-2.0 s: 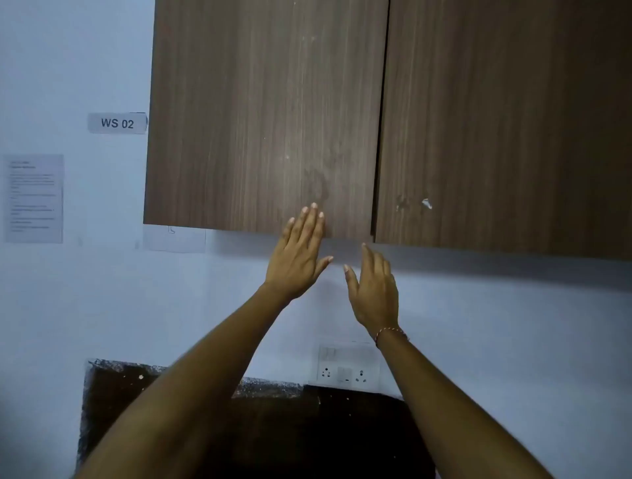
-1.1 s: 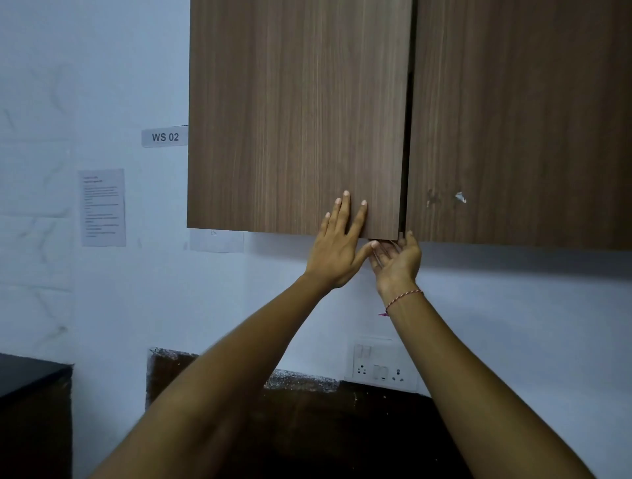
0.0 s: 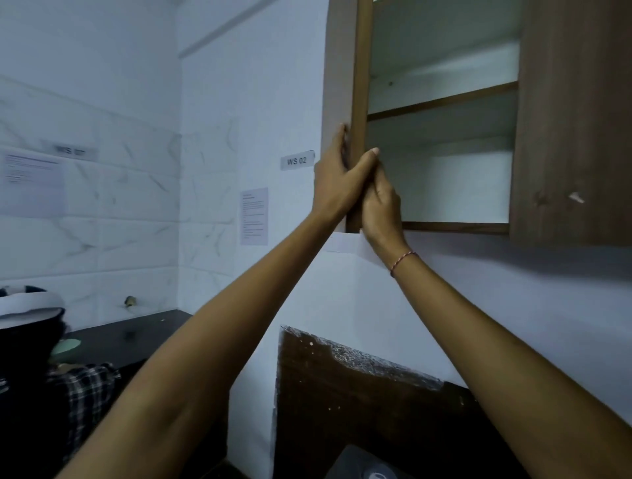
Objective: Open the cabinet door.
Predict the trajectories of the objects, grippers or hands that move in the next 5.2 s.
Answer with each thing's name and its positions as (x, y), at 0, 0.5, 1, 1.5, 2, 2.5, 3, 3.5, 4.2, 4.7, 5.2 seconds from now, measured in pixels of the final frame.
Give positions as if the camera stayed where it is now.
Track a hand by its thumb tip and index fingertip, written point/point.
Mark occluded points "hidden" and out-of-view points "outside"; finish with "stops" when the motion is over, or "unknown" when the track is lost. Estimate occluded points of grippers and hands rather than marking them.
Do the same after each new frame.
wooden cabinet door: (346, 109) (271, 116) (243, 131) (236, 139) (237, 225) stops
wooden cabinet door: (575, 120) (575, 120) (575, 120) (575, 120) (575, 120) outside outside outside outside hidden hidden
left hand: (373, 148)/(346, 125) (230, 151)/(225, 140) (167, 189)/(174, 172) (221, 196)/(218, 156) (417, 219)/(405, 189) (528, 205)/(516, 193) (531, 187)/(552, 192) outside unknown
right hand: (369, 165)/(350, 156) (238, 161)/(246, 136) (190, 197)/(199, 165) (232, 201)/(239, 169) (449, 225)/(462, 187) (515, 239)/(547, 194) (523, 238)/(566, 182) outside unknown

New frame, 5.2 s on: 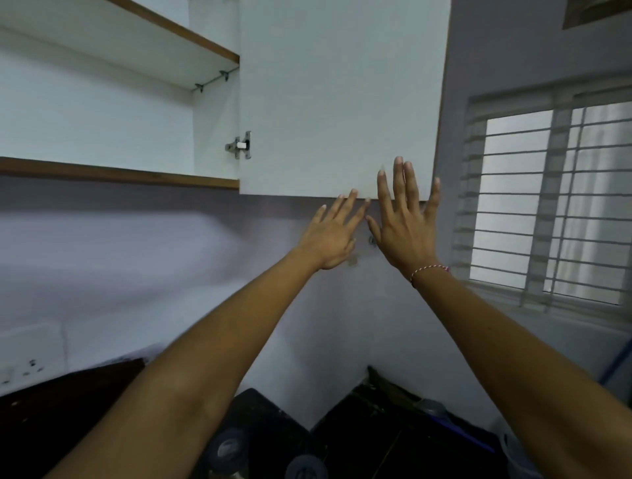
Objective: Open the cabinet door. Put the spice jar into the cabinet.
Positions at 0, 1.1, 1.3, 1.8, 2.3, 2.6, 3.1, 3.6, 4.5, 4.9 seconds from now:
left hand: (352, 236)/(364, 197) outside outside outside outside outside outside outside outside outside
right hand: (366, 215)/(386, 169) outside outside outside outside outside outside outside outside outside

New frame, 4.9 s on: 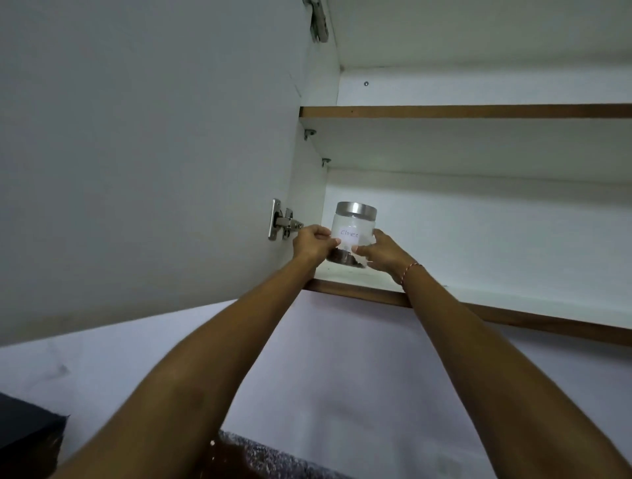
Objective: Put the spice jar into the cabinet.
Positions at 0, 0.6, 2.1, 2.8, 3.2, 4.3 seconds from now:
steel-lidded glass jar of cloves: (352, 234) (337, 246) hidden hidden hidden (334, 240)
left hand: (339, 243)/(332, 236) (311, 247)/(310, 247) outside outside outside outside
right hand: (352, 248)/(354, 233) (339, 261)/(342, 246) outside outside outside outside

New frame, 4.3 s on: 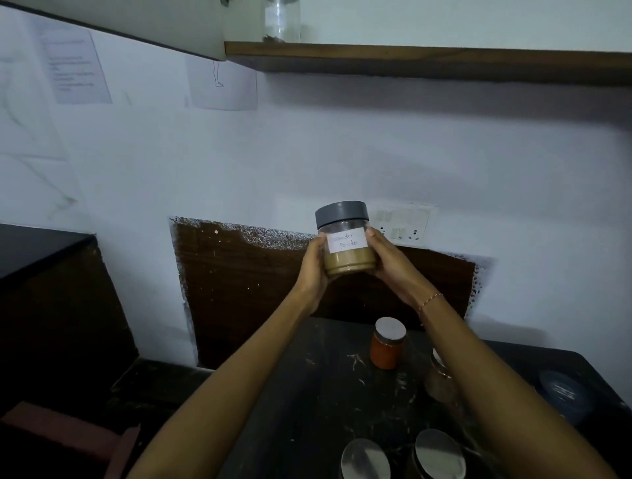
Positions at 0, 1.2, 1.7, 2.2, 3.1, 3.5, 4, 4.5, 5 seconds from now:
grey-lidded jar of coriander powder: (346, 239) outside (323, 24) stops
steel-lidded glass jar of green fennel seeds: (364, 462) (364, 462) (364, 462) (364, 462) (364, 462) outside (363, 460) (381, 346) (396, 283)
left hand: (325, 234)/(346, 236) outside (301, 30)/(308, 28) (289, 3)/outside (377, 349)/(374, 317) (365, 450)/(374, 446) (368, 417)/(375, 418) (385, 348)/(391, 320) (369, 254)/(396, 262)
right hand: (365, 228)/(351, 225) (345, 1)/outside (341, 39)/(336, 25) (362, 5)/outside (386, 338)/(393, 312) (362, 450)/(365, 429) (350, 463)/(373, 416) (395, 324)/(391, 313) (384, 278)/(407, 266)

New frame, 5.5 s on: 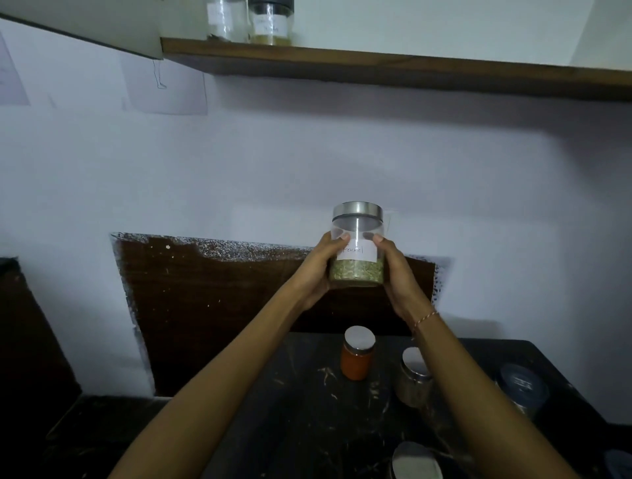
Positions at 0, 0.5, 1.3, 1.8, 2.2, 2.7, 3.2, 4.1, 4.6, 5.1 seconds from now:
steel-lidded glass jar of green fennel seeds: (357, 245) (358, 151) outside (314, 26) stops
steel-lidded glass jar of cinnamon: (415, 463) (415, 463) (415, 463) (415, 463) (415, 463) (415, 463) (415, 463) (416, 370) (394, 284) (404, 190)
left hand: (348, 236)/(355, 233) (354, 147)/(338, 136) outside/(306, 2) (294, 24)/(301, 30) (286, 7)/(293, 3) (334, 164)/(327, 137) (404, 438)/(412, 422) (434, 398)/(418, 336) (393, 285)/(384, 263) (386, 204)/(386, 181)
right hand: (371, 235)/(353, 236) (365, 166)/(369, 138) (327, 12)/outside (316, 36)/(320, 24) (341, 28)/(341, 15) (352, 162)/(359, 141) (403, 409)/(403, 386) (407, 343)/(428, 332) (411, 283)/(405, 269) (423, 198)/(420, 170)

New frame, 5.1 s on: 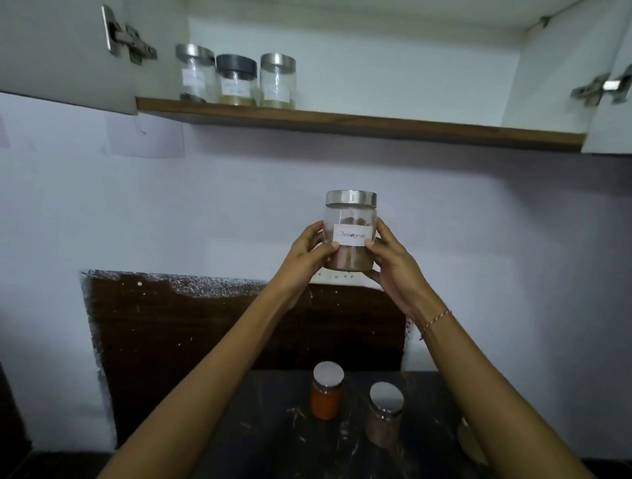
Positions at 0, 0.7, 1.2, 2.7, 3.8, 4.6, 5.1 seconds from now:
steel-lidded glass jar of cinnamon: (350, 231) (351, 53) (321, 69) hidden hidden (325, 85) (325, 85)
steel-lidded glass jar of black pepper: outside outside outside outside (462, 406) (389, 281) (376, 221)
left hand: (334, 243)/(335, 223) (329, 75)/(329, 60) (309, 84)/(306, 69) (370, 368)/(353, 337) (488, 434)/(439, 378) (369, 273)/(387, 273) (363, 213)/(368, 208)
right hand: (366, 238)/(364, 213) (360, 68)/(356, 48) (331, 84)/(331, 73) (394, 351)/(398, 331) (461, 392)/(473, 381) (412, 282)/(398, 266) (394, 220)/(389, 206)

